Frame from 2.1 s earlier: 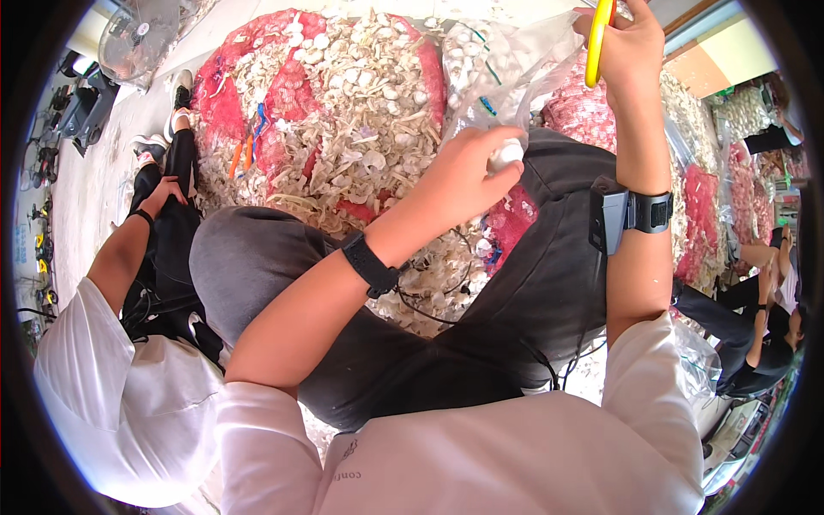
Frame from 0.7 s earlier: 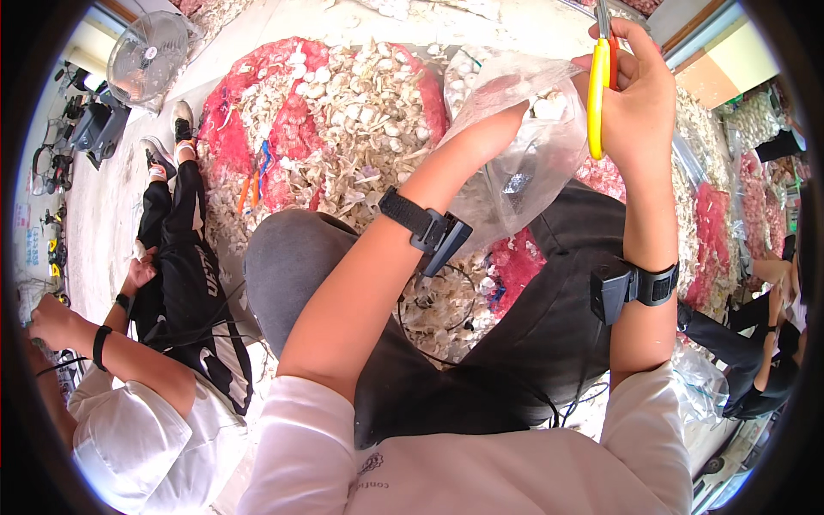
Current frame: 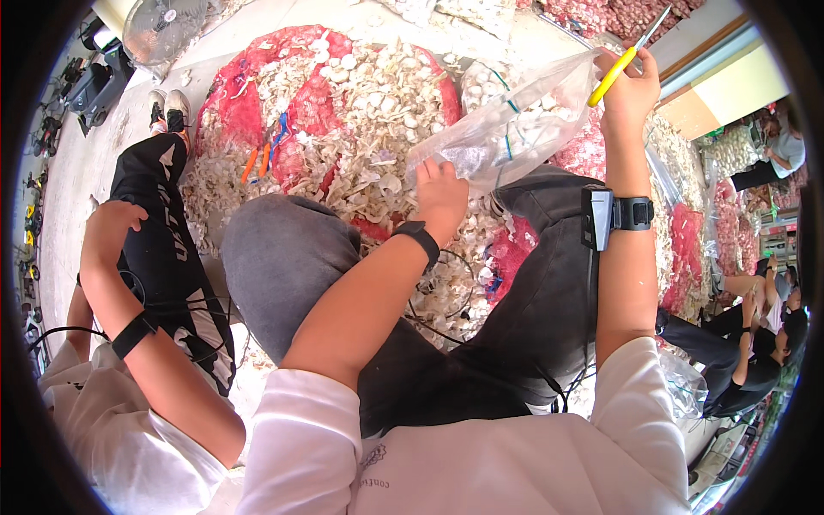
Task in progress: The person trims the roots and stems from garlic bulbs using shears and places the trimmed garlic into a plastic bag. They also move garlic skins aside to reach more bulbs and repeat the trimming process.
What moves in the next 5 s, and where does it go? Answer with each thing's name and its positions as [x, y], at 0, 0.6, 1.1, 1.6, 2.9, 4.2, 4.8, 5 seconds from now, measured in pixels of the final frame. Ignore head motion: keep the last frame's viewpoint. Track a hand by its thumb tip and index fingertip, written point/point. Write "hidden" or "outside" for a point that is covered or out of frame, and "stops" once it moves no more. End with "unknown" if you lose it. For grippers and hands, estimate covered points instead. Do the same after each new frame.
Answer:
yellow and orange shears: [628, 57] [595, 49] [573, 30] [603, 43] [441, 165] [434, 142] [424, 42] [411, 21]
clear plastic bag of garlic: [509, 126] [502, 112] [483, 125] [483, 138] [478, 150] stops
white garlic bulb: hidden hidden hidden hidden hidden hidden [349, 25] outside
left hand: [452, 198]/[454, 180] [410, 137]/[416, 139] [421, 134]/[401, 119] [433, 126]/[423, 124] [268, 75]/[261, 74] [300, 83]/[299, 97] [326, 61]/[291, 69] [335, 7]/[316, 25]
right hand: [596, 52]/[623, 45] [572, 51]/[586, 40] [542, 34]/[557, 16] [568, 46]/[580, 31] [442, 153]/[446, 144] [436, 135]/[446, 130] [407, 48]/[420, 63] [402, 24]/[401, 41]

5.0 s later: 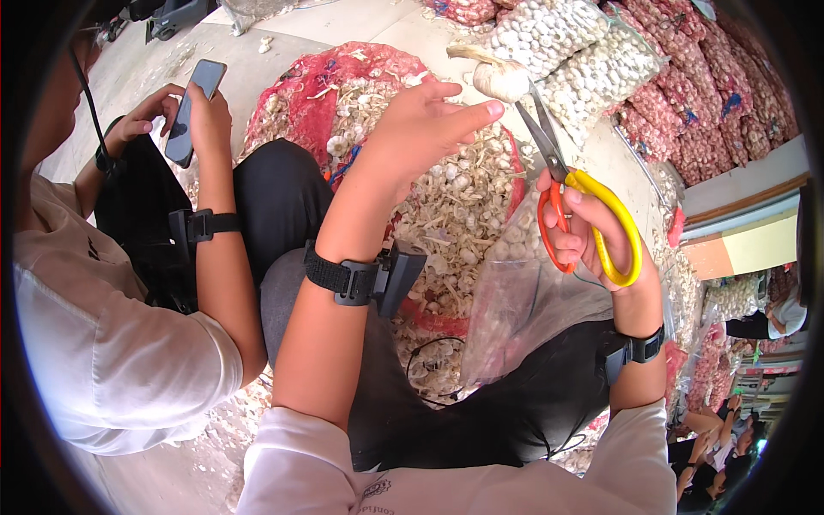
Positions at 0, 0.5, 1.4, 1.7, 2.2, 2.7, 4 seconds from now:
yellow and orange shears: [568, 183] [545, 207] [532, 184] [532, 175] [543, 165] [541, 166] [554, 151]
white garlic bulb: [500, 79] [488, 81] [489, 103] [493, 102] [513, 114] [511, 110] [503, 104]
left hand: [501, 113]/[453, 98] [478, 86]/[478, 89] [487, 106]/[486, 88] [498, 131]/[484, 82] [507, 138]/[513, 86] [502, 131]/[511, 83] [491, 99]/[496, 74]
right hand: [564, 189]/[545, 190] [529, 220]/[519, 220] [513, 199]/[532, 187] [513, 187]/[527, 185] [512, 173]/[506, 170] [506, 190]/[519, 132] [525, 174]/[541, 139]

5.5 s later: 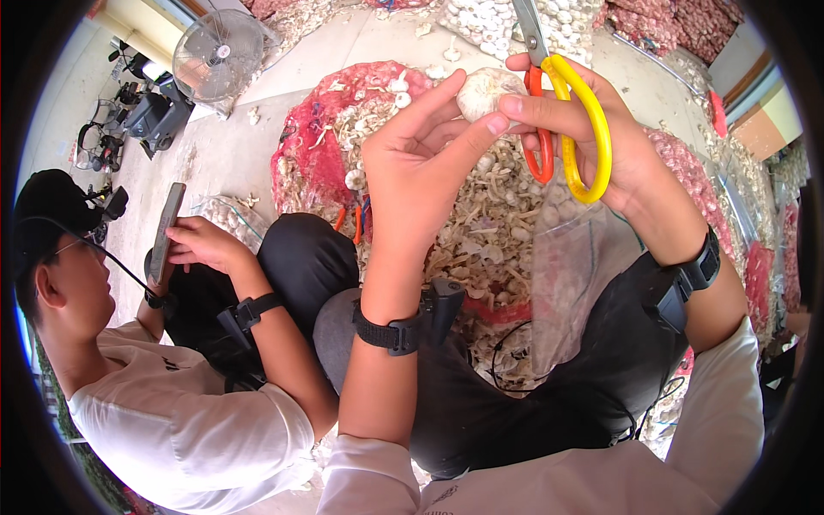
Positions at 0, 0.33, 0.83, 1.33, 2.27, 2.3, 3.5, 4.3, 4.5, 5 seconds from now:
yellow and orange shears: [547, 71] [554, 73] [548, 105] [553, 87] [559, 71] [558, 71] [573, 85] [566, 56] [553, 60] [582, 53]
white garlic bulb: [491, 98] [504, 112] [518, 132] [511, 132] [511, 118] [509, 115] [538, 131] [526, 106] [523, 104] [543, 90]
left hand: [480, 116]/[463, 84] [483, 131]/[472, 93] [490, 151]/[486, 126] [469, 142]/[465, 125] [488, 163]/[469, 142] [492, 168]/[469, 144] [518, 156]/[514, 104] [487, 120]/[482, 104] [480, 111]/[472, 96] [481, 141]/[459, 125]
right hand: [510, 108]/[509, 75] [519, 120]/[514, 76] [516, 161]/[521, 93] [518, 143]/[512, 87] [531, 108]/[518, 74] [529, 108]/[517, 74] [550, 130]/[541, 79] [546, 71]/[533, 72] [528, 93]/[516, 72] [550, 71]/[531, 56]

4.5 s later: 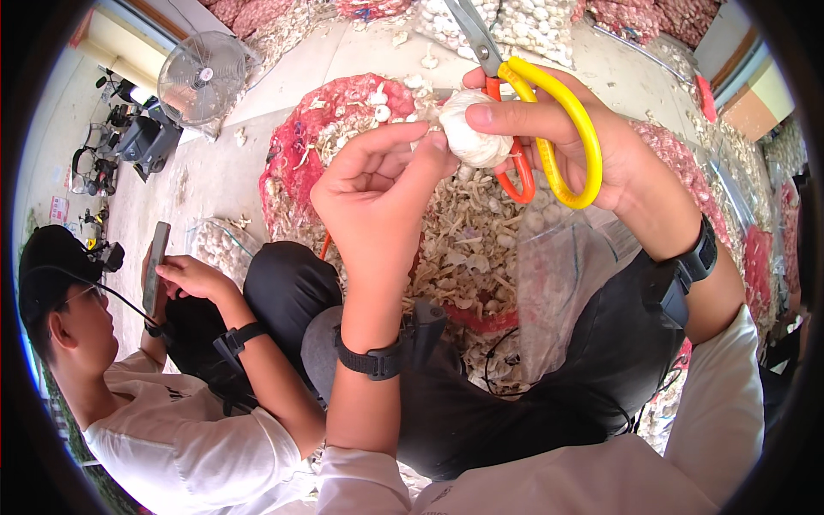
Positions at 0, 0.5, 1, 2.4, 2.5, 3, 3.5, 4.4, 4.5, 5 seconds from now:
yellow and orange shears: [505, 75] [534, 65] [508, 112] [520, 97] [528, 93] [531, 87] [542, 77] [575, 73] [556, 88] [520, 94]
white garlic bulb: [475, 127] [492, 112] [463, 151] [480, 142] [485, 136] [451, 133] [479, 131] [466, 145] [465, 153] [455, 153]
left hand: [430, 141]/[421, 126] [442, 164]/[420, 149] [475, 180]/[440, 127] [453, 190]/[447, 166] [452, 187]/[439, 154] [419, 142]/[438, 123] [457, 139]/[455, 101] [488, 166]/[474, 121] [497, 185]/[464, 121] [485, 184]/[447, 122]
right hand: [474, 119]/[469, 91] [492, 94]/[482, 72] [467, 156]/[469, 129] [474, 159]/[478, 106] [480, 174]/[488, 102] [479, 138]/[490, 82] [493, 111]/[505, 77] [534, 105]/[539, 78] [514, 115]/[539, 89] [482, 137]/[496, 97]

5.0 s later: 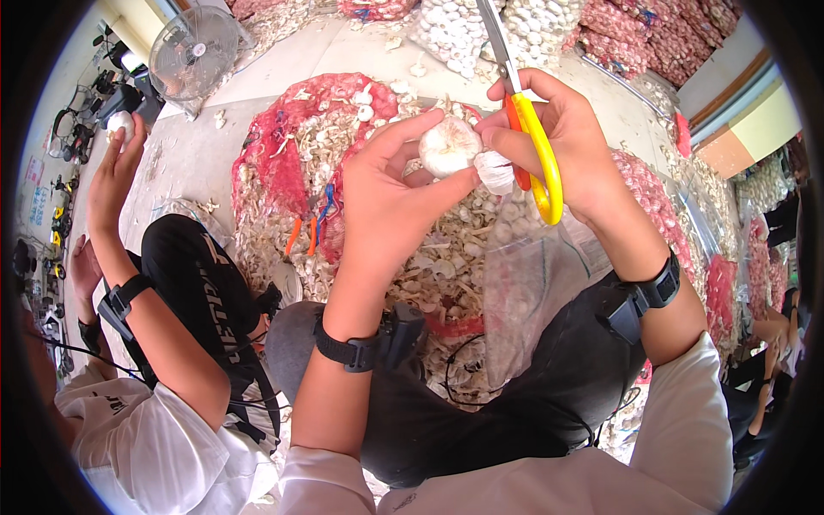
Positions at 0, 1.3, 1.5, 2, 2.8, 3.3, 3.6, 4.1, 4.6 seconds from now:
yellow and orange shears: [519, 100] [603, 187] [618, 188] [610, 251] [620, 220] [676, 201] [704, 181] [512, 258] [459, 289]
clear plastic bag of garlic: [538, 247] [538, 247] [538, 247] [546, 234] [551, 261] [579, 225] [570, 221] stops
white garlic bulb: [449, 147] [469, 253] [490, 302] [587, 315] [579, 241] hidden hidden hidden hidden
left hand: [474, 179]/[445, 118] [483, 257]/[470, 219] [510, 285]/[513, 271] [604, 333]/[606, 314] [589, 224]/[596, 218] [573, 208]/[582, 161] [526, 162]/[519, 137] [359, 169]/[346, 166] [363, 167]/[348, 159]
right hand: [479, 134]/[495, 101] [560, 189]/[578, 148] [587, 233]/[619, 182] [613, 266]/[615, 239] [623, 239]/[623, 203] [657, 216]/[672, 177] [677, 172]/[684, 148] [469, 277]/[486, 229] [448, 275]/[475, 277]

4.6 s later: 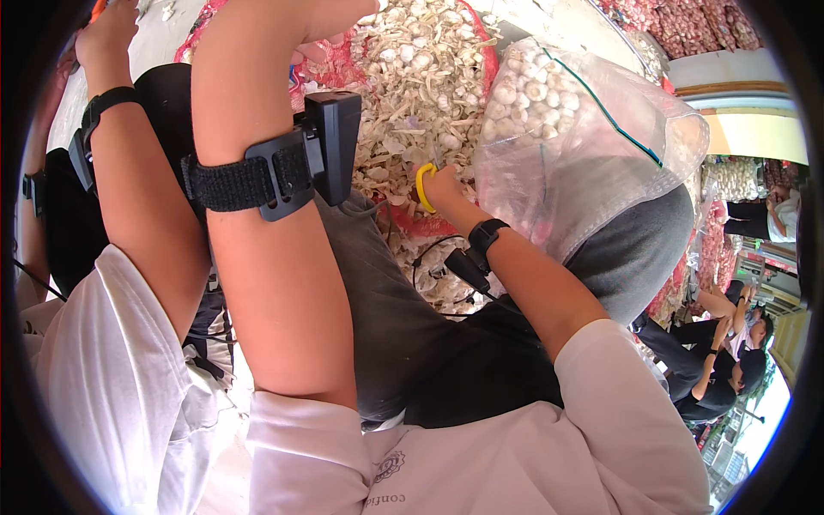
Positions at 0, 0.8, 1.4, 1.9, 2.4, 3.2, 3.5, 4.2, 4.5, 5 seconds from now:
yellow and orange shears: [425, 184] [439, 131] [428, 139] [430, 147] [436, 146] [454, 113] [462, 44] [594, 115] [600, 137] [569, 89]
left hand: [362, 7]/[335, 6] [422, 7]/[391, 30] [413, 29]/[386, 30] [411, 22]/[385, 13] [418, 21]/[392, 19] [378, 25]/[349, 35] [361, 41]/[312, 42] outside outside outside
right hand: [415, 166]/[443, 174] [430, 116]/[441, 136] [422, 134]/[451, 132] [435, 142]/[470, 127] [456, 139]/[475, 117] [435, 110]/[452, 118] [445, 55]/[447, 68] [623, 131]/[505, 147] [565, 199]/[574, 94] [551, 120]/[576, 60]

